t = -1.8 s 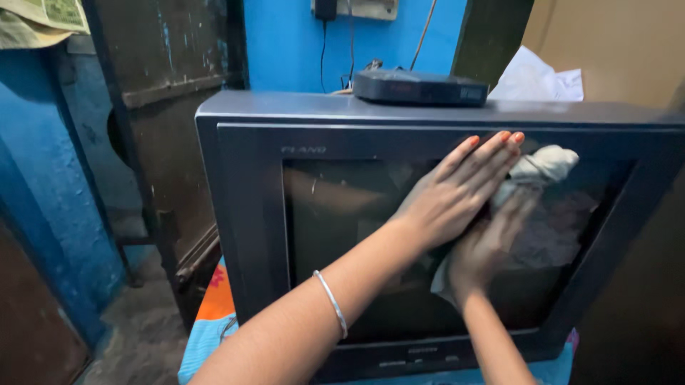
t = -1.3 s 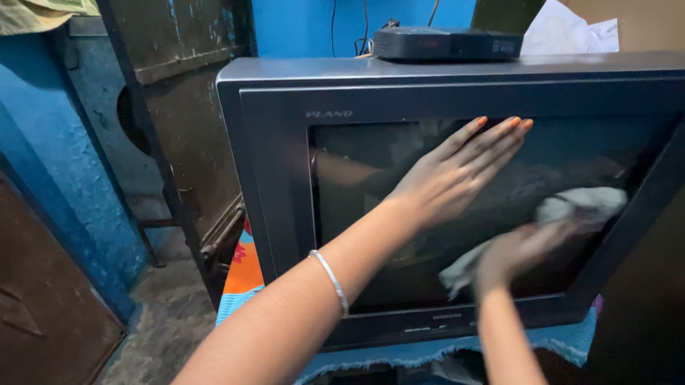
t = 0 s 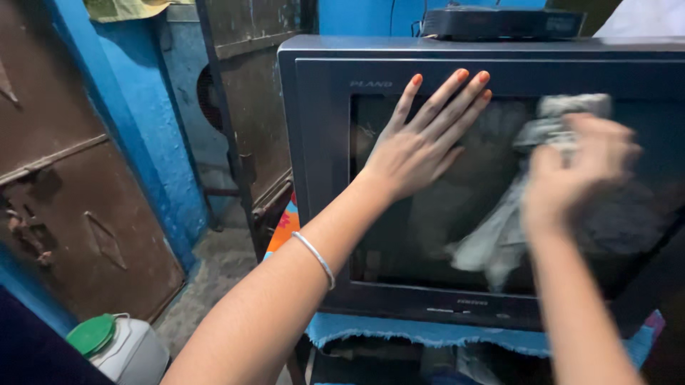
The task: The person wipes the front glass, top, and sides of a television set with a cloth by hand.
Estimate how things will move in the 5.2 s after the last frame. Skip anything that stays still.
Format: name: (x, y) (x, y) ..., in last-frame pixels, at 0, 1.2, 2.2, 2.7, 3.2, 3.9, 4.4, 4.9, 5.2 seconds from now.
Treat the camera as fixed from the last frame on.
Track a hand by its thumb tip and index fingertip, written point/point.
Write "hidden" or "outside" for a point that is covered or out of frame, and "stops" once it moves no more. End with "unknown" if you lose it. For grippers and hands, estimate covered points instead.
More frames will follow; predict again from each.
off-white cleaning cloth: (522, 182) (583, 207) (444, 166) (412, 128) (413, 140) (391, 167) (396, 181) (433, 219) (427, 214)
left hand: (461, 148)/(486, 91) (476, 162)/(500, 106) (433, 159)/(459, 99) (419, 152)/(427, 104) (406, 142)/(432, 107) (382, 144)/(393, 112) (377, 153)/(382, 120) (441, 122)/(442, 117) (417, 112)/(416, 65)
right hand: (558, 158)/(571, 130) (626, 136)/(656, 116) (459, 136)/(483, 103) (447, 103)/(501, 49) (447, 110)/(498, 65) (451, 118)/(497, 68) (452, 120)/(495, 71) (461, 109)/(469, 98) (435, 122)/(438, 112)

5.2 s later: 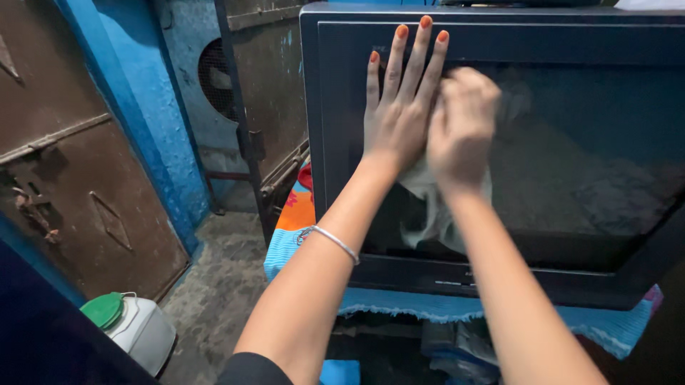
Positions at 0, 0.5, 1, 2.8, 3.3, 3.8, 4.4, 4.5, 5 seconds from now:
off-white cleaning cloth: (441, 187) (428, 161) (463, 157) hidden (532, 199) (601, 211) (571, 188) (559, 196) (454, 174)
left hand: (435, 84)/(438, 33) (439, 82)/(441, 37) (436, 87)/(445, 40) (512, 100)/(555, 58) (520, 105)/(555, 62) (520, 108)/(559, 64) (516, 148)/(546, 94) (525, 170)/(550, 107) (478, 151)/(493, 94)
right hand: (455, 93)/(458, 83) (483, 89)/(475, 82) (518, 91)/(521, 76) unknown

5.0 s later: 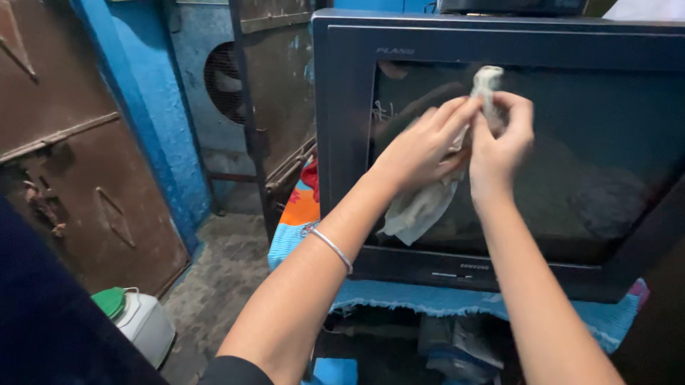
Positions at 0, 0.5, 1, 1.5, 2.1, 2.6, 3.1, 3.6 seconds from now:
off-white cleaning cloth: (444, 171) (356, 93) (370, 78) (395, 93) (357, 73) (437, 67) (426, 64) (484, 83)
left hand: (467, 149)/(478, 95) (412, 91)/(415, 31) (417, 88)/(446, 49) (428, 110)/(461, 78) (387, 79)/(396, 27) (466, 71)/(497, 28) (481, 39)/(480, 2) (484, 0)/outside
right hand: (474, 112)/(490, 100) (489, 57)/(518, 21) (491, 57)/(525, 11) (487, 58)/(523, 19) (487, 62)/(519, 21) (487, 58)/(519, 25) (493, 54)/(519, 18) (512, 28)/outside

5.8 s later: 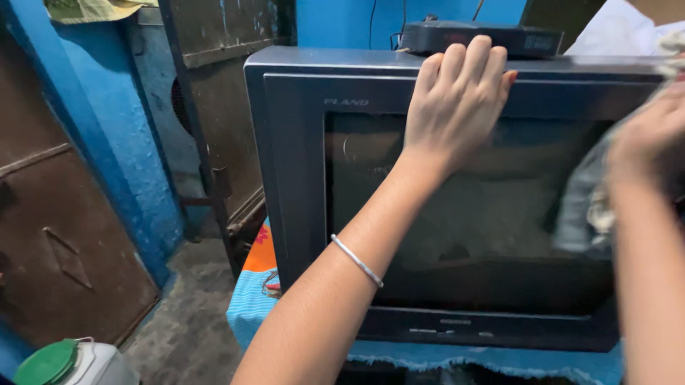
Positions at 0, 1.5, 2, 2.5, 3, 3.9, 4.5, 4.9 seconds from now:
off-white cleaning cloth: hidden (597, 174) (626, 172) outside outside (668, 173) outside outside
left hand: (512, 71)/(494, 58) (575, 87)/(578, 63) (602, 89)/(603, 65) (615, 65)/(613, 67) (629, 65)/(621, 66) (656, 100)/(657, 57) (683, 99)/outside outside

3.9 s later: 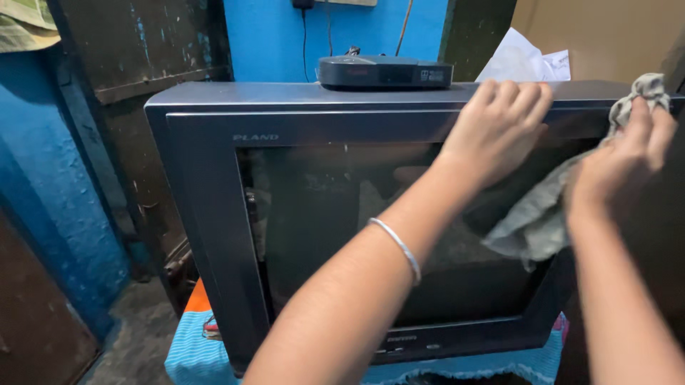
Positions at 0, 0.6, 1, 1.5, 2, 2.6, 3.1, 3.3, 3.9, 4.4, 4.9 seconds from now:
off-white cleaning cloth: (567, 187) (610, 194) (598, 189) (597, 208) (632, 214) (619, 195) (608, 202) (514, 181) (477, 190) (398, 203) (384, 223)
left hand: (543, 129)/(537, 93) (565, 126)/(567, 97) (570, 129)/(573, 99) (594, 136)/(573, 100) (612, 132)/(568, 103) (618, 122)/(584, 77) (503, 160)/(484, 101) (459, 151)/(445, 92) (403, 159)/(403, 97) (393, 164)/(408, 101) (389, 171)/(368, 124)
right hand: (633, 141)/(648, 107) (667, 117)/(659, 103) (647, 121)/(655, 93) (641, 147)/(664, 112) (658, 135)/(666, 116) (624, 150)/(641, 108) (600, 149)/(607, 109) (507, 163)/(503, 114) (473, 163)/(466, 117) (402, 150)/(442, 80) (405, 119)/(410, 103)

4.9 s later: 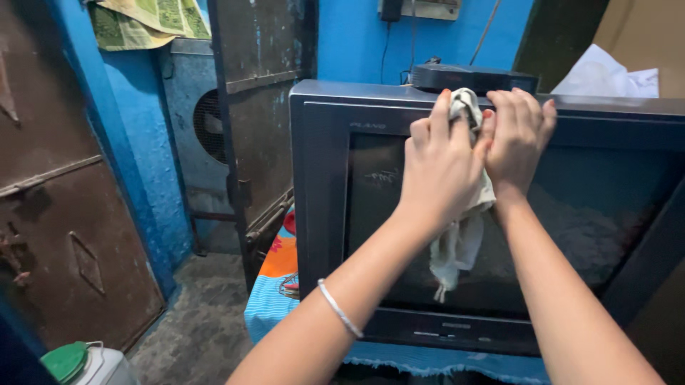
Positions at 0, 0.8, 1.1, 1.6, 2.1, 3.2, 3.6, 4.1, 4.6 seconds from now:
off-white cleaning cloth: (462, 198) (403, 156) (411, 161) (418, 165) (402, 164) (404, 158) (368, 156) (429, 163) (395, 162)
left hand: (472, 153)/(459, 113) (439, 98)/(426, 71) (445, 118)/(440, 82) (456, 116)/(447, 82) (435, 113)/(421, 83) (437, 106)/(425, 83) (392, 110)/(385, 80) (459, 119)/(452, 85) (416, 107)/(409, 81)

